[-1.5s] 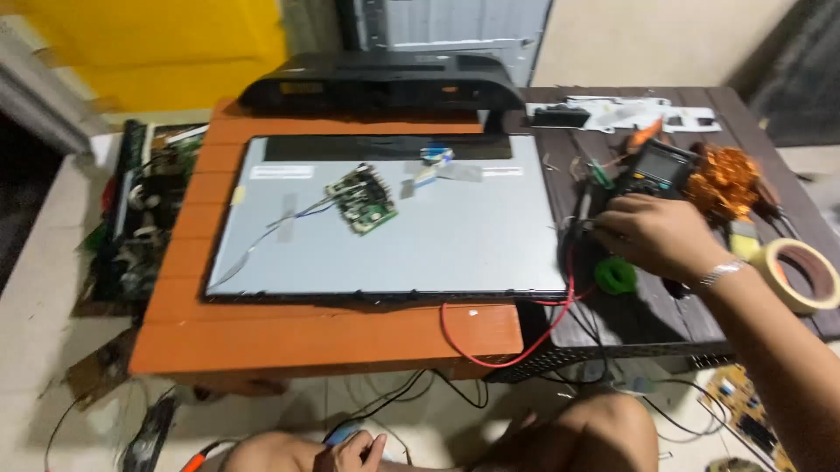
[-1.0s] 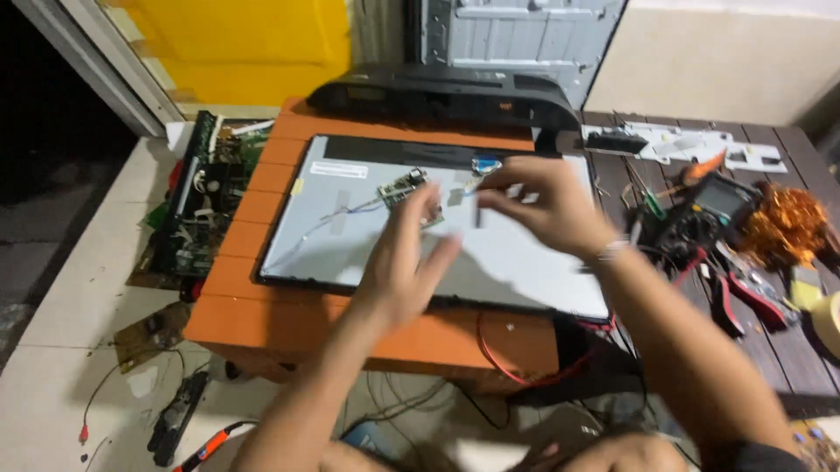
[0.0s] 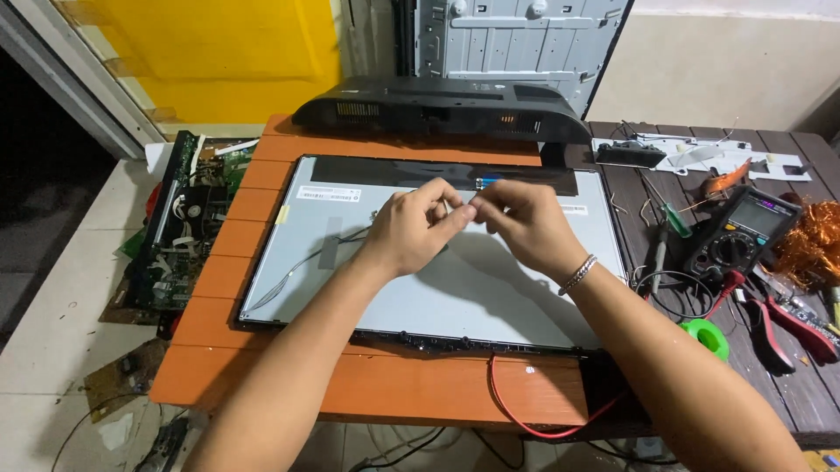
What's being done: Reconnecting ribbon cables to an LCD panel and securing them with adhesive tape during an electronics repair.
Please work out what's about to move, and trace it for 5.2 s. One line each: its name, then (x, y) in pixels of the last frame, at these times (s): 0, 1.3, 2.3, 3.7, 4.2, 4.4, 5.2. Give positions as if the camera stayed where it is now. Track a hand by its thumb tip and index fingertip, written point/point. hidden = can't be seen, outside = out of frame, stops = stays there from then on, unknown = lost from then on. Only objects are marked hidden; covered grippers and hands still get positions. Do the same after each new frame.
tangled copper wire bundle: (814, 244) (814, 244) (814, 244) (814, 244) outside outside (837, 261)
yellow-handled cutters: hidden hidden (767, 283) (767, 283) (767, 283) (767, 283) (769, 266)
left hand: (463, 210)/(457, 217) (453, 198)/(455, 207) (443, 206)/(451, 207) (430, 202)/(430, 205) (426, 205)/(429, 208) (428, 204)/(429, 206) (450, 209)/(452, 211)
right hand: (476, 205)/(472, 211) (486, 199)/(479, 196) (491, 214)/(491, 210) outside outside outside (763, 269)/(782, 286)

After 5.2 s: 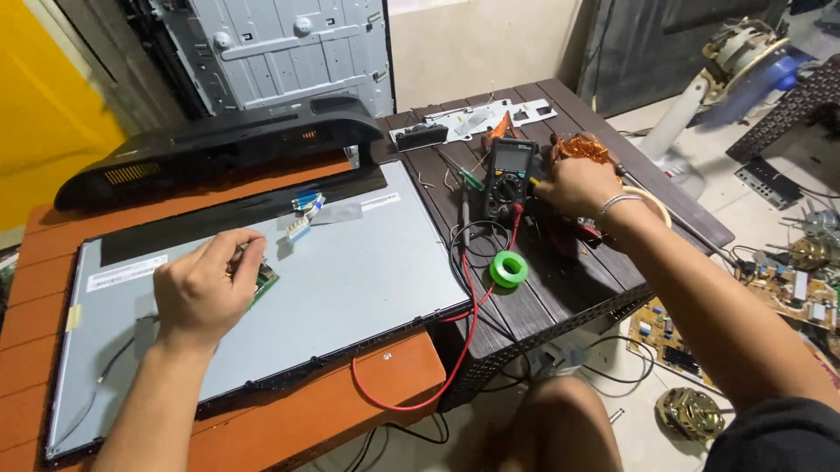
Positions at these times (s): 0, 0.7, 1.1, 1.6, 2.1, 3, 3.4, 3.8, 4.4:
yellow-handled cutters: (545, 185) (485, 130) (304, 240) (280, 223) (280, 232) (279, 226) (282, 227) (316, 168) (565, 124)
left hand: (250, 237)/(251, 238) (248, 238)/(243, 234) (228, 230)/(227, 234) (227, 228)/(231, 237) (226, 229)/(233, 234) (229, 230)/(231, 229) (236, 232)/(237, 229) (230, 231)/(228, 225) (254, 232)/(254, 233)
right hand: (540, 189)/(558, 197) (520, 65)/(494, 89) (282, 223)/(273, 215) (273, 229)/(276, 221) (270, 248)/(283, 259) (281, 242)/(302, 251) (281, 240)/(308, 248) (313, 182)/(340, 194) (565, 139)/(583, 147)

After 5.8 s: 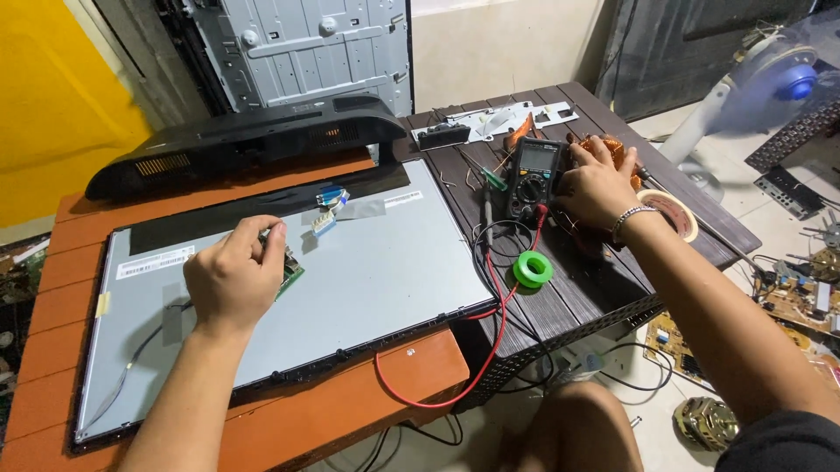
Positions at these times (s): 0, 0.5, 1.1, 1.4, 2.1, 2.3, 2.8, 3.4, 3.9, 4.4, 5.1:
yellow-handled cutters: (567, 191) hidden hidden hidden hidden hidden hidden hidden hidden hidden (586, 179)
small metal blade: hidden hidden hidden hidden hidden hidden hidden hidden (559, 204) (569, 172) (589, 105)
left hand: (274, 226)/(272, 224) (275, 225)/(271, 224) (274, 226)/(271, 224) (273, 226)/(271, 226) (275, 227)/(273, 225) (276, 227)/(274, 225) (277, 227)/(274, 224) (279, 226)/(277, 224) (281, 226)/(277, 224) (281, 227)/(279, 226) (294, 243)/(299, 242)
right hand: (558, 203)/(561, 190) (561, 206)/(566, 190) (563, 204)/(573, 197) (561, 207)/(565, 191) (565, 205)/(563, 184) (565, 201)/(562, 181) (556, 204)/(561, 198) (560, 208)/(556, 197) (580, 209)/(575, 199) (567, 215)/(571, 196) (600, 123)/(598, 114)

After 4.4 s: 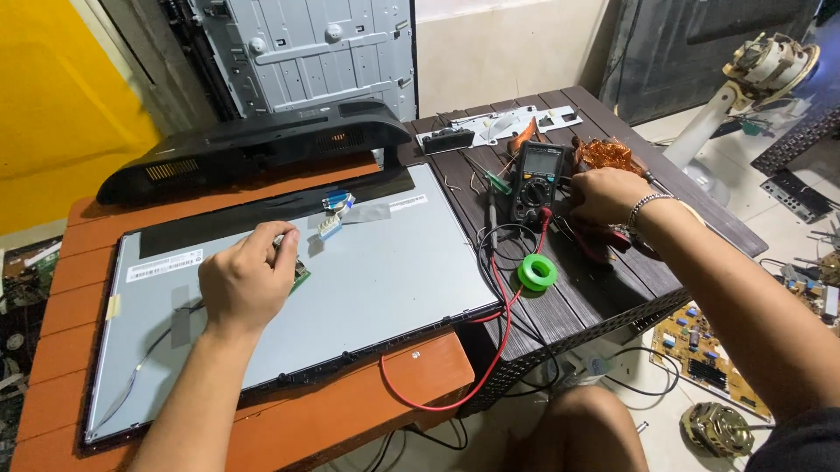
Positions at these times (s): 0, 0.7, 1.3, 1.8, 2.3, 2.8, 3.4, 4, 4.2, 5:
small metal blade: (574, 175) (593, 109) (349, 207) (345, 230) (350, 214) (347, 243) (350, 248) (352, 236) (345, 250) (347, 247)
tiny thin wire piece: hidden (311, 247) (321, 248) (333, 249) (330, 254) (331, 252) hidden hidden hidden hidden
left hand: (288, 231)/(286, 230) (301, 247)/(306, 246) (313, 251)/(315, 254) (324, 252)/(325, 255) (320, 258)/(318, 269) (321, 273)/(317, 280) (318, 274)/(326, 274) stops
right hand: (572, 218)/(576, 199) (605, 126)/(603, 118) (357, 213)/(357, 222) (342, 246)/(347, 252) (357, 225)/(359, 229) (355, 245)/(353, 237) (361, 248)/(360, 244) (362, 237)/(362, 236) (359, 250)/(357, 247) (360, 247)/(360, 243)

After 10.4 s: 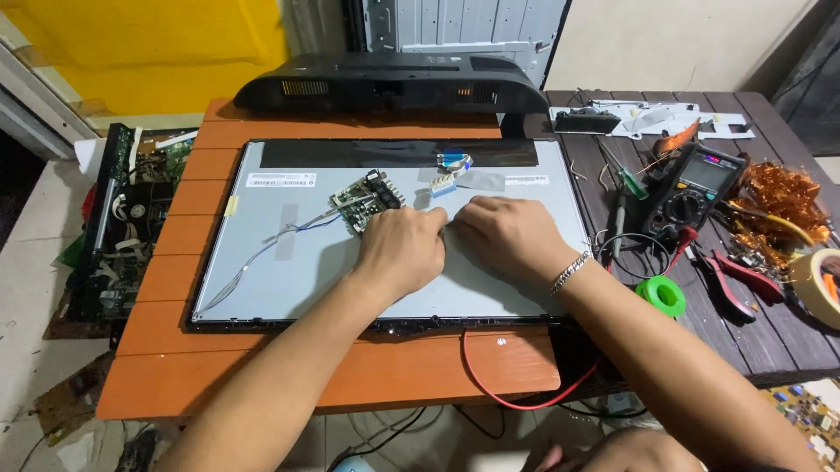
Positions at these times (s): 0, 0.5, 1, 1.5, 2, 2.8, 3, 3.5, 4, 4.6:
small metal blade: hidden hidden hidden hidden (455, 215) (456, 217) (459, 215) (458, 215) (455, 216) (484, 191)
left hand: (422, 236)/(431, 235) (424, 235)/(432, 238) (425, 235)/(434, 237) (424, 233)/(434, 235) (423, 233)/(433, 237) (423, 236)/(434, 237) (426, 234)/(433, 238) (425, 235)/(432, 238) (424, 236)/(433, 238) (445, 217)/(446, 226)
right hand: (462, 223)/(468, 226) (465, 221)/(470, 221) (465, 219)/(472, 220) (465, 216)/(474, 220) (467, 212)/(473, 215) (468, 219)/(471, 219) (472, 213)/(478, 216) (468, 211)/(474, 213) (465, 213)/(474, 218) (494, 194)/(495, 191)

